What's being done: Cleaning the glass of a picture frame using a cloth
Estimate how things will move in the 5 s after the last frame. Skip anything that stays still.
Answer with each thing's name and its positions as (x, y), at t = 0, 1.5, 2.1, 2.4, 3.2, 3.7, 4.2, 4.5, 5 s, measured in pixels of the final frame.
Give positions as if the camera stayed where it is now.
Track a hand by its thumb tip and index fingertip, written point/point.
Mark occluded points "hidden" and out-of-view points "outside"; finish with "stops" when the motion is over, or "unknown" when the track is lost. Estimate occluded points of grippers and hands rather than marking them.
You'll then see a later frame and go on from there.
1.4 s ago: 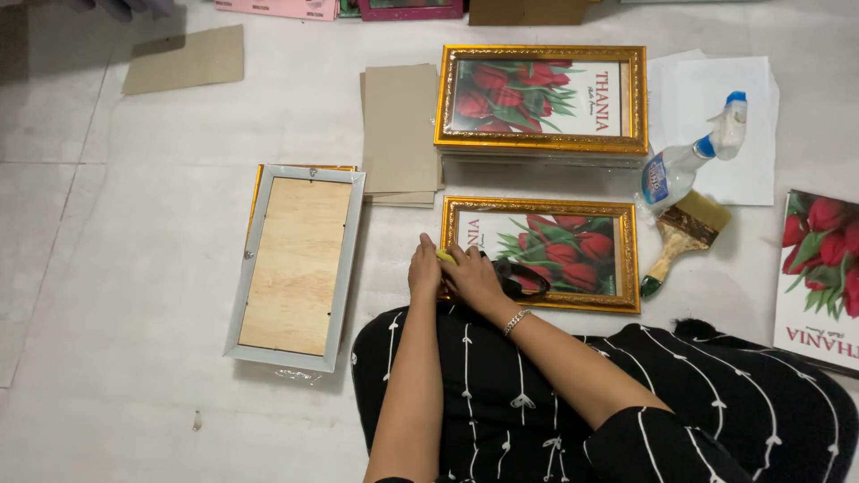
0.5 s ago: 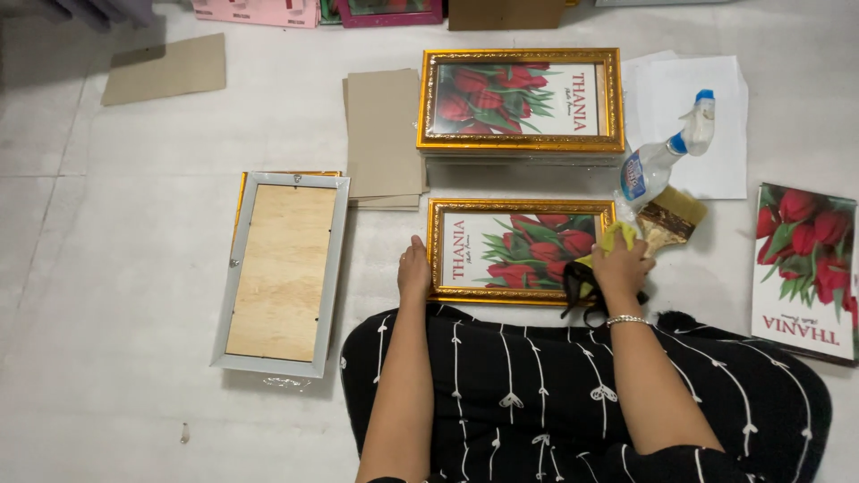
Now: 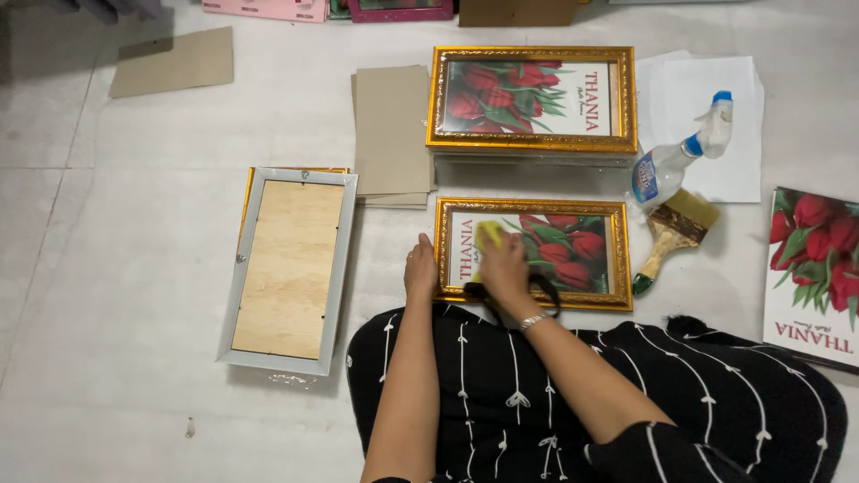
yellow and black cleaning cloth: (494, 255) (470, 257) (477, 233) (527, 238) (603, 250) (577, 254) (459, 256) (449, 260) (574, 261)
right hand: (486, 256)/(482, 231) (452, 260)/(443, 241) (469, 218)/(469, 197) (524, 218)/(530, 197) (609, 224)/(633, 220) (573, 247)/(588, 224) (443, 254)/(445, 233) (444, 263)/(438, 240) (577, 255)/(583, 230)

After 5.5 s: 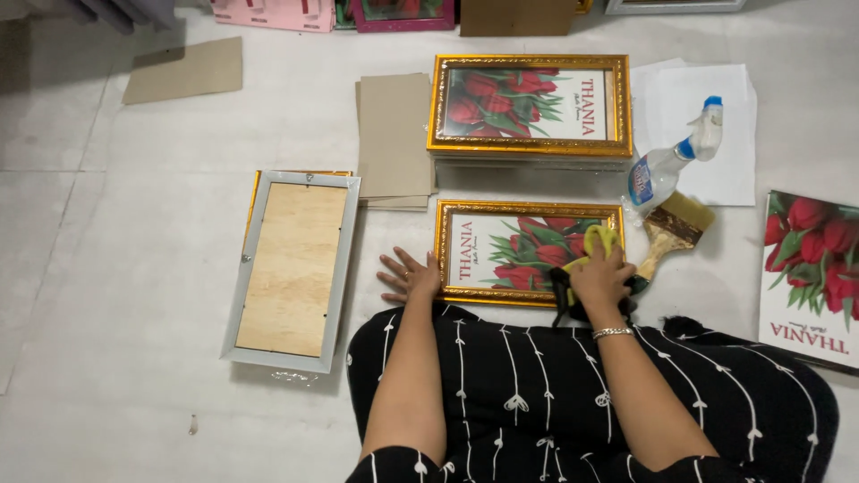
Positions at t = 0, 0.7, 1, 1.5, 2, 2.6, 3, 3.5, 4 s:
yellow and black cleaning cloth: (585, 263) (453, 257) (473, 265) (602, 268) (516, 266) (456, 269) (555, 280) (596, 274) (470, 271)
right hand: (577, 266)/(595, 240) (440, 271)/(426, 245) (477, 273)/(462, 245) (607, 267)/(630, 249) (508, 274)/(515, 244) (458, 280)/(442, 258) (560, 284)/(550, 264) (601, 274)/(613, 254) (471, 277)/(463, 250)

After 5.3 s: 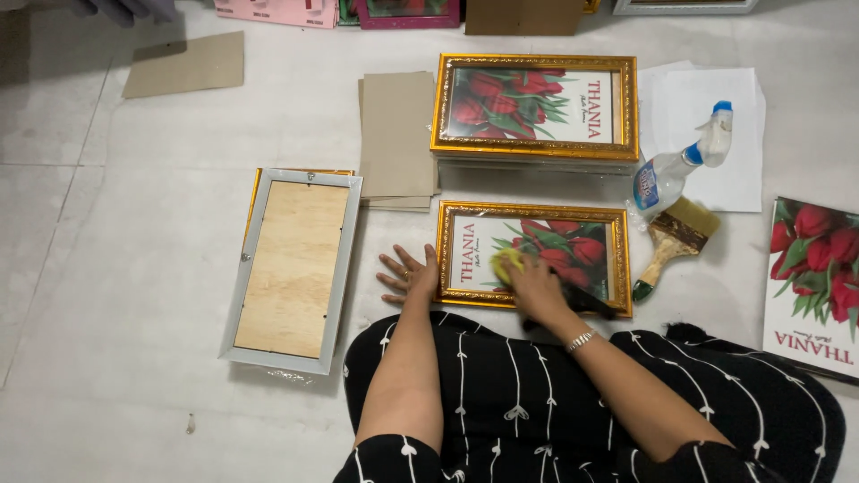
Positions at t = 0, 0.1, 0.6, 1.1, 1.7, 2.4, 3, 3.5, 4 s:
yellow and black cleaning cloth: (521, 278) (495, 277) (467, 283) (611, 285) (454, 289) (589, 298) (482, 294) (469, 299) (618, 301)
right hand: (521, 289)/(505, 259) (492, 286)/(479, 256) (474, 296)/(456, 269) (615, 293)/(606, 266) (460, 296)/(441, 276) (602, 307)/(578, 289) (488, 298)/(469, 291) (475, 300)/(459, 299) (625, 307)/(608, 290)

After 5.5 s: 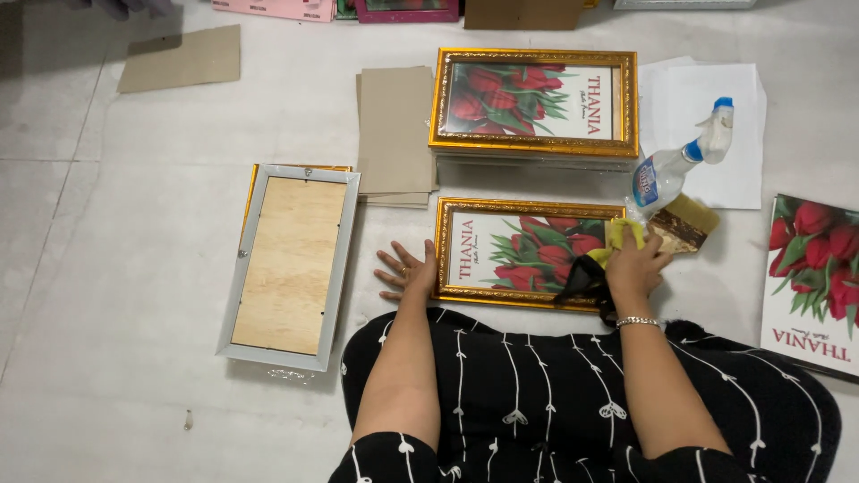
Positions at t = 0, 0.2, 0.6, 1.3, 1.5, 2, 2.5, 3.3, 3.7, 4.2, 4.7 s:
yellow and black cleaning cloth: (607, 258) (597, 258) (482, 250) (574, 243) (588, 237) (448, 211) (536, 225) (581, 243) stops
left hand: (428, 238)/(393, 246) (429, 238)/(393, 245) (428, 238)/(394, 245) (428, 239)/(393, 247) (429, 239)/(393, 246) (429, 240)/(393, 247) (429, 235)/(393, 242) (456, 206)/(433, 197) (513, 234)/(488, 237) (484, 281)/(461, 280) (474, 318)/(452, 322)
right hand: (615, 252)/(625, 230) (599, 252)/(611, 231) (481, 259)/(478, 225) (589, 243)/(592, 229) (591, 234)/(607, 210) (444, 223)/(445, 200) (521, 220)/(526, 196) (600, 215)/(618, 196) (607, 223)/(610, 222) (577, 273)/(579, 278) (600, 320)/(589, 323)

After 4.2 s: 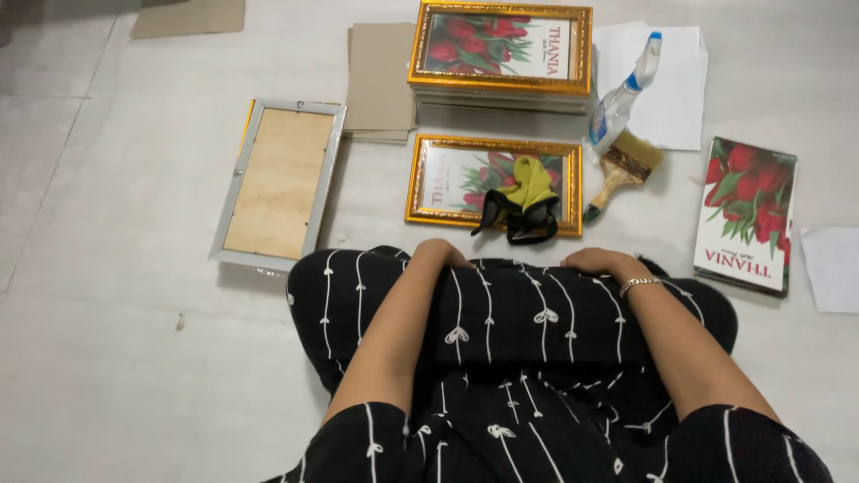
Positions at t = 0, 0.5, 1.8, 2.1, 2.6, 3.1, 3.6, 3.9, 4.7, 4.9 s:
yellow and black cleaning cloth: (523, 196) (523, 196) (545, 251) (452, 266) (555, 268) (556, 270) (462, 236) (559, 231) (443, 212) (476, 202)
left hand: (471, 267)/(451, 267) (460, 300)/(440, 307) (548, 268)/(554, 257) (454, 292)/(456, 263) (547, 309)/(565, 274) (548, 307)/(566, 288) (462, 274)/(465, 238) (591, 273)/(573, 246) (440, 222)/(429, 194) (480, 224)/(471, 194)
right hand: (563, 262)/(566, 269) (584, 310)/(575, 313) (589, 271)/(589, 260) (579, 264)/(584, 249) (602, 251)/(607, 244) (624, 246)/(620, 241) (588, 253)/(603, 238) (601, 256)/(609, 240) (576, 255)/(598, 230) (580, 253)/(601, 231)

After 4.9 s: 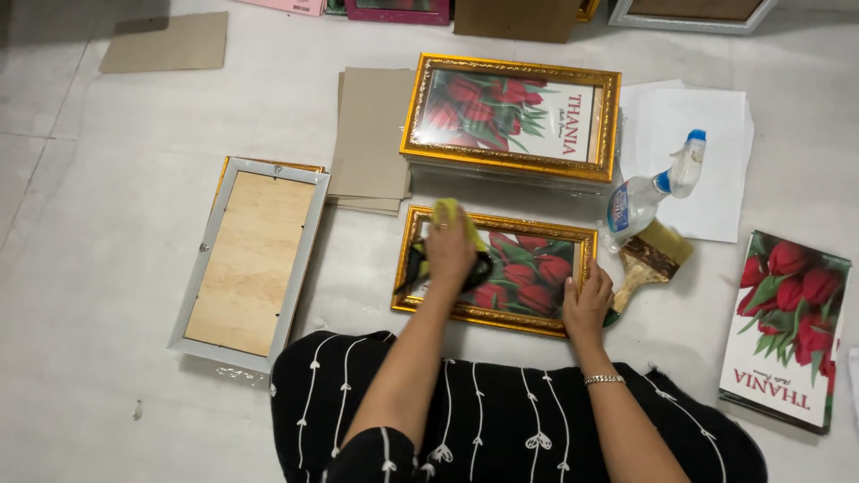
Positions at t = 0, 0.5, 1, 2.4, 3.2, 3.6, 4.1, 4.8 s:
yellow and black cleaning cloth: (450, 244) (561, 262) (540, 302) (483, 298) (453, 289) (442, 248) (421, 294) (414, 263)
left hand: (466, 239)/(458, 208) (588, 280)/(602, 246) (546, 307)/(570, 291) (496, 308)/(512, 286) (468, 292)/(482, 272) (453, 236)/(462, 215) (435, 300)/(448, 277) (422, 256)/(425, 230)
right hand: (568, 277)/(591, 256) (636, 280)/(654, 276) (628, 277)/(640, 271) (566, 278)/(592, 256) (560, 281)/(584, 257) stops

